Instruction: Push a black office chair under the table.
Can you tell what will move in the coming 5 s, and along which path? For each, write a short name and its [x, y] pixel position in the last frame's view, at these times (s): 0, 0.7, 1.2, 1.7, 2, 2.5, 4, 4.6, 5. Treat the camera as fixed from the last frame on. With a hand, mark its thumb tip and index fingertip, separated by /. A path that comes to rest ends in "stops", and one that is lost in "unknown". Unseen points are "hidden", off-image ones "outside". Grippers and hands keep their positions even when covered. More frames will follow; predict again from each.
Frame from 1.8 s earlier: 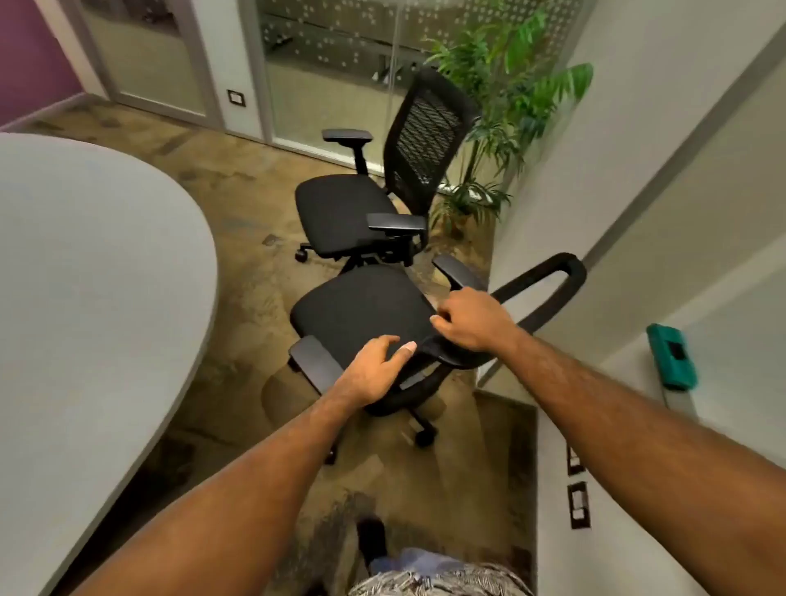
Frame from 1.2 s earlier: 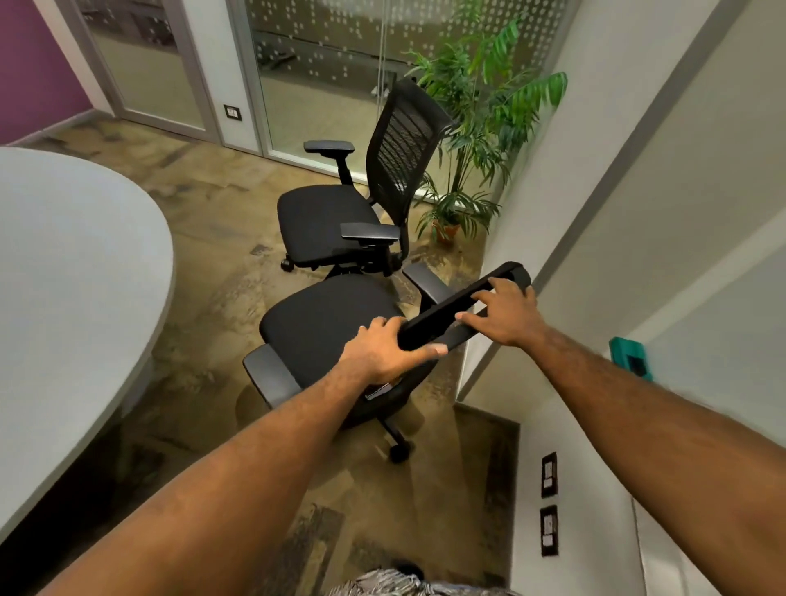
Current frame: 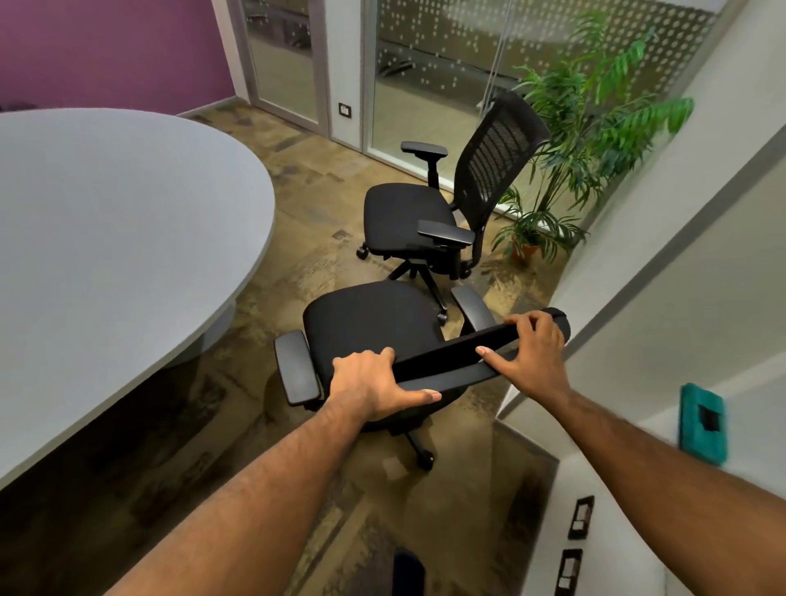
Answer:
black office chair with slotted top: [399, 350] [353, 413] [360, 407] [281, 429] [216, 465] [120, 561] outside outside outside
left hand: [440, 394]/[387, 366] [423, 466]/[360, 431] [436, 457]/[360, 418] [352, 462]/[280, 440] [280, 493]/[205, 476] [191, 569]/[107, 565] outside outside outside
right hand: [481, 346]/[508, 324] [468, 377]/[470, 355] [455, 321]/[471, 310] [380, 332]/[395, 311] [313, 339]/[332, 323] [219, 387]/[249, 348] outside outside outside

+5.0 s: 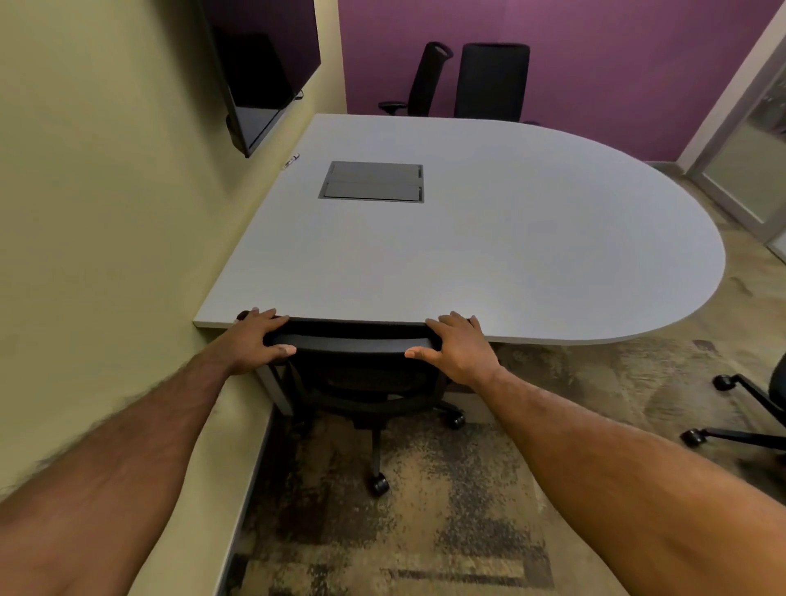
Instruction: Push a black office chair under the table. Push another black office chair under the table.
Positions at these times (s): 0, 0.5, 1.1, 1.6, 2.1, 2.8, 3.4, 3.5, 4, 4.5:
black office chair with slotted top: [362, 371] [362, 364] [345, 361] [497, 376] stops
black office chair with ribbed mesh back: [764, 418] [764, 418] [764, 418] [764, 418] [764, 418] [764, 418] outside outside outside outside
left hand: [293, 347]/[286, 313] [293, 337]/[287, 307] [479, 358]/[464, 314] [672, 410]/[640, 371] outside/[750, 396] outside outside outside outside outside
right hand: [406, 347]/[428, 323] [409, 337]/[428, 316] [526, 393]/[532, 350] [784, 493]/outside outside outside outside outside outside outside

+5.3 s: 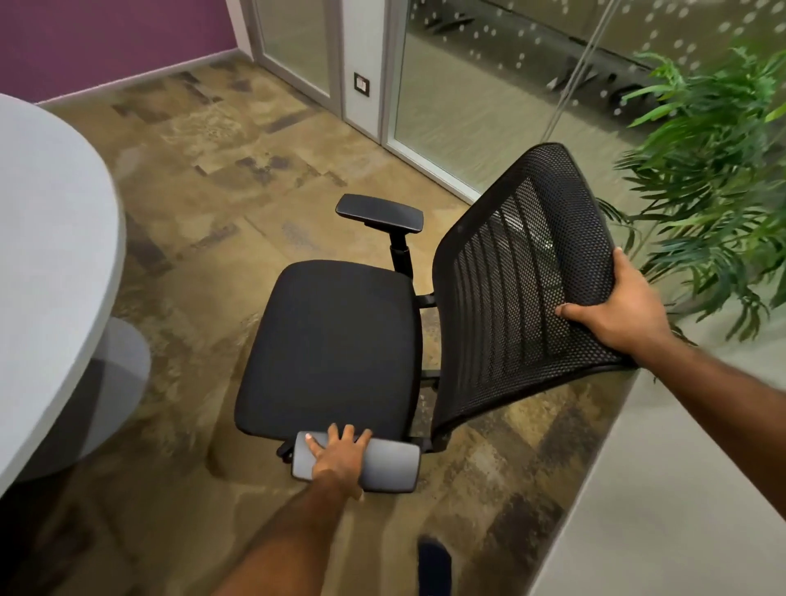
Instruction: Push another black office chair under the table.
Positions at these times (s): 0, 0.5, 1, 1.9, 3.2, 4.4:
black office chair with ribbed mesh back: [411, 338] [342, 365] [278, 412] [222, 466] outside outside
left hand: [359, 495]/[363, 427] [281, 548]/[283, 480] outside/[211, 559] [174, 396]/[169, 387] outside unknown
right hand: [554, 308]/[610, 253] [451, 348]/[505, 278] [347, 394]/[389, 306] [206, 543]/[256, 391] outside outside

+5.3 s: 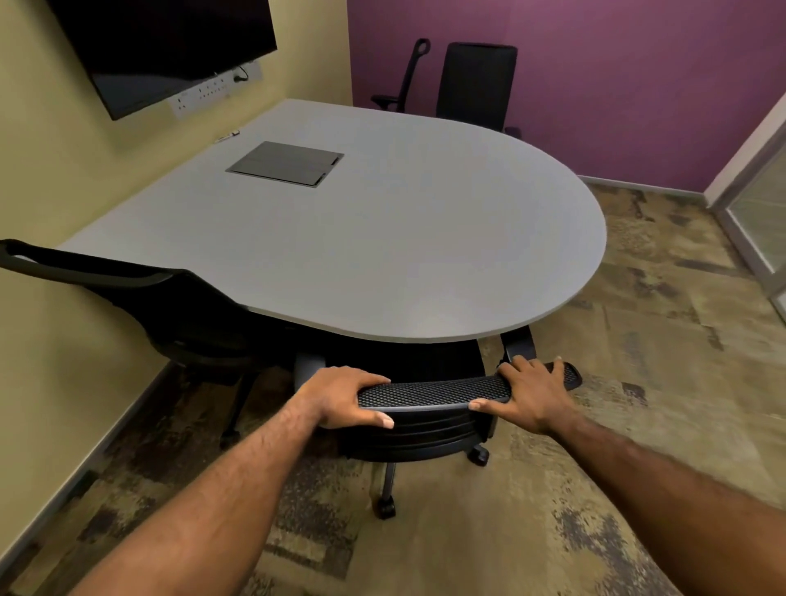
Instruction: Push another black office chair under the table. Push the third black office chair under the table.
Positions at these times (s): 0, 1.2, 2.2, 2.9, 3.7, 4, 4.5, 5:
black office chair with ribbed mesh back: [418, 406] [433, 394] [424, 387] [447, 379] [447, 379] [447, 379] hidden hidden
left hand: [398, 419]/[390, 376] [423, 365]/[414, 336] [423, 359]/[409, 329] [520, 332]/[494, 306] [605, 277]/[582, 290] [614, 289]/[590, 300] [679, 249]/[653, 259] [658, 212]/[642, 216]
right hand: [473, 402]/[498, 377] [490, 353]/[517, 342] [490, 342]/[513, 332] [620, 338]/[629, 326] [709, 318]/[722, 323] [711, 299]/[719, 309] [748, 262]/[753, 269] [720, 218]/[724, 220]

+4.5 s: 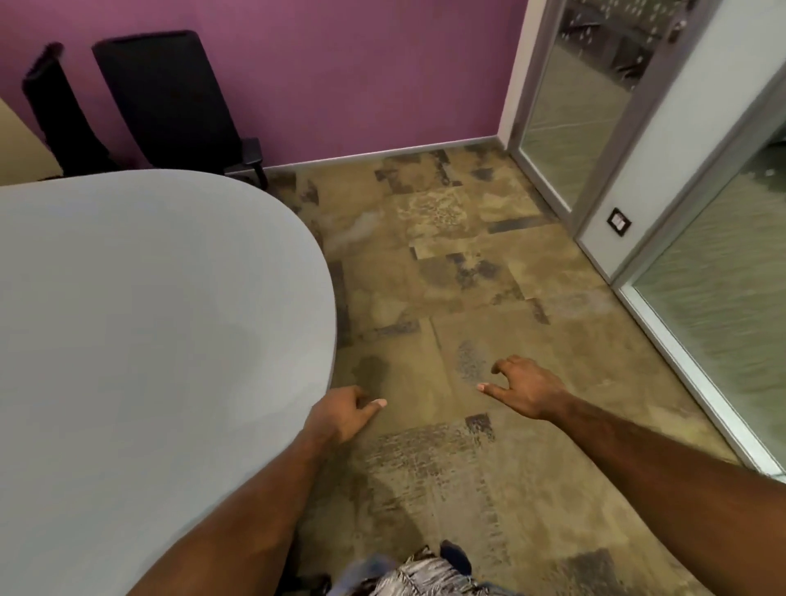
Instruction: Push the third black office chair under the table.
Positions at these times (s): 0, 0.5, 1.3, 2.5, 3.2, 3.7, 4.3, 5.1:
left hand: [386, 399]/[370, 404] [382, 287]/[370, 289] [348, 192]/[340, 199] [262, 119]/[253, 130] [220, 79]/[212, 89] [167, 38]/[162, 60] [164, 25]/[145, 49] [176, 36]/[152, 50]
right hand: [479, 384]/[495, 372] [454, 272]/[465, 264] [406, 155]/[411, 154] [302, 73]/[305, 76] [238, 51]/[239, 54] [174, 33]/[178, 41] [119, 42]/[112, 50] [140, 47]/[123, 61]

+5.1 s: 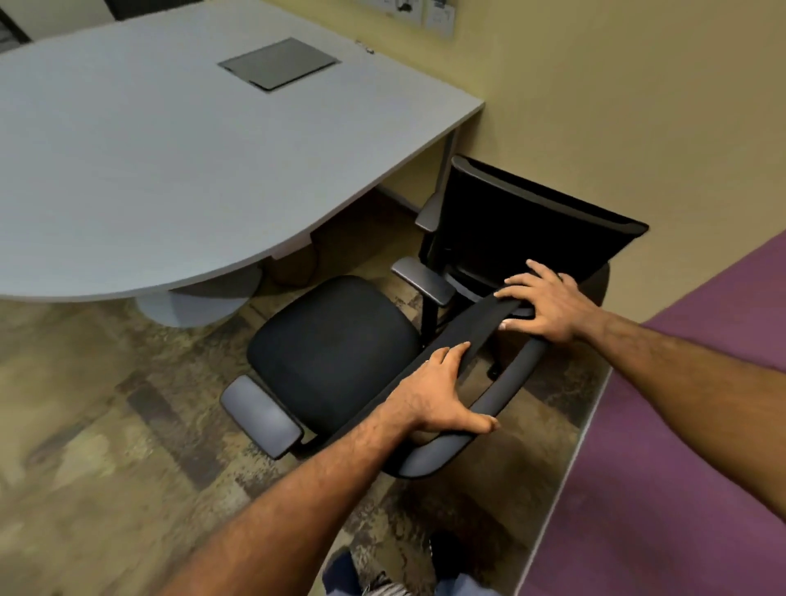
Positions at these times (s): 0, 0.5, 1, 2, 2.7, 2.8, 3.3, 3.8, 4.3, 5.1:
black office chair with slotted top: [393, 369] [372, 353] [350, 364] [279, 345] [274, 318] [279, 319] [289, 316] [285, 321] [268, 330] [259, 340]
left hand: [495, 425]/[468, 339] [462, 396]/[428, 327] [426, 415]/[399, 343] [245, 358]/[226, 313] [207, 288]/[179, 263] [225, 287]/[190, 262] [266, 272]/[218, 256] [247, 287]/[201, 277] [179, 308]/[148, 299] [150, 327]/[121, 313]
right hand: [497, 324]/[496, 292] [463, 302]/[471, 287] [431, 314]/[445, 301] [295, 274]/[339, 268] [287, 224]/[306, 225] [297, 220]/[314, 222] [316, 205]/[328, 209] [305, 222]/[320, 218] [260, 243]/[290, 238] [249, 263]/[274, 253]

